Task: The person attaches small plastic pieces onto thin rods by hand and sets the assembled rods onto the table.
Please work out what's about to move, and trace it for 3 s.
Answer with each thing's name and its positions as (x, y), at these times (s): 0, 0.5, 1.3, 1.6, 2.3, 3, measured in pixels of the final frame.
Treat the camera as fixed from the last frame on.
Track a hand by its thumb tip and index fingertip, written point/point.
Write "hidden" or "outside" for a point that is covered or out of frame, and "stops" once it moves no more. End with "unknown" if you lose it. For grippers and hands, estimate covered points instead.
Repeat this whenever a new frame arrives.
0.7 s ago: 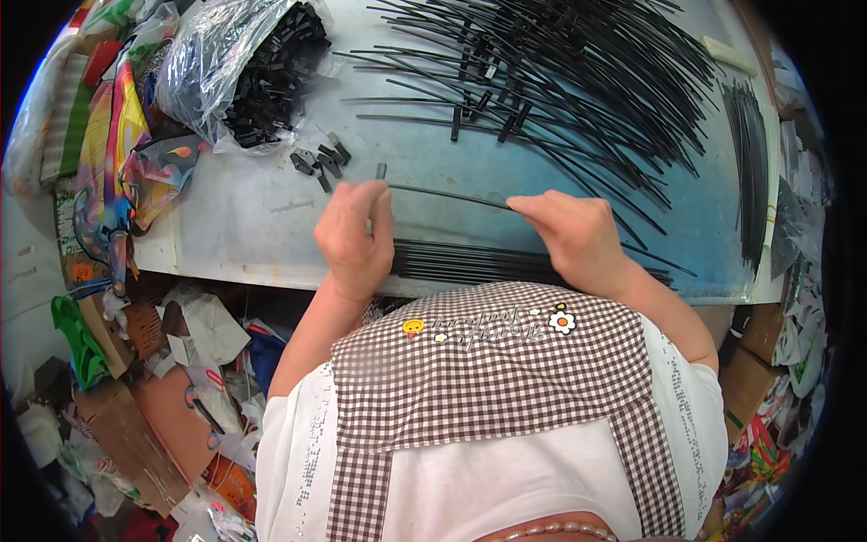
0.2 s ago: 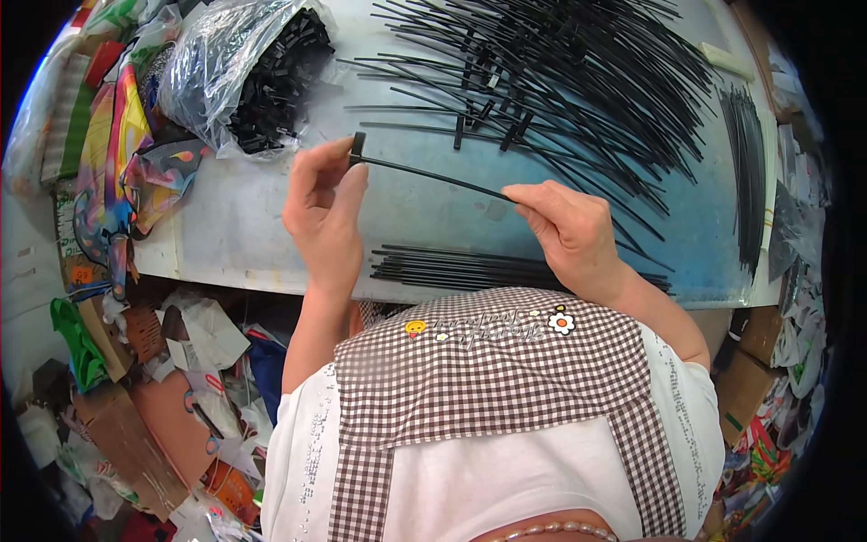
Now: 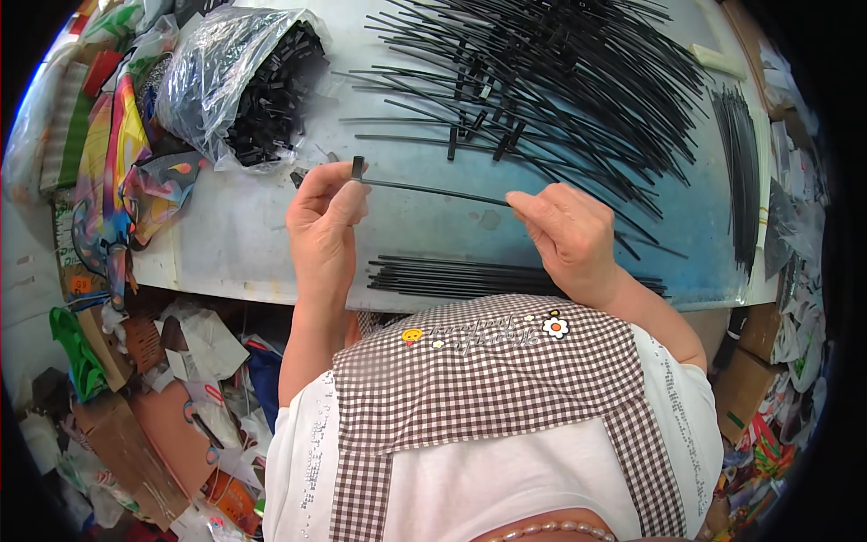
thin black rod: (523, 207) (478, 205) (507, 158) (507, 158) (507, 158) hidden
small black plastic piece: (358, 168) (438, 188) (500, 148) stops
thin black rod: hidden hidden hidden (512, 228) (521, 211) (507, 178)
small black plastic piece: (324, 200) (324, 200) (322, 194) (330, 191) (351, 210) (460, 157)
left hand: (359, 189)/(353, 171) (430, 206)/(425, 194) (325, 202)/(314, 200) (328, 204)/(329, 198) (340, 216)/(351, 205) (345, 189)/(330, 185)
right hand: (524, 208)/(516, 197) (519, 213)/(513, 204) (513, 276)/(514, 263) (510, 237)/(508, 228) (518, 222)/(496, 210) (516, 234)/(508, 204)

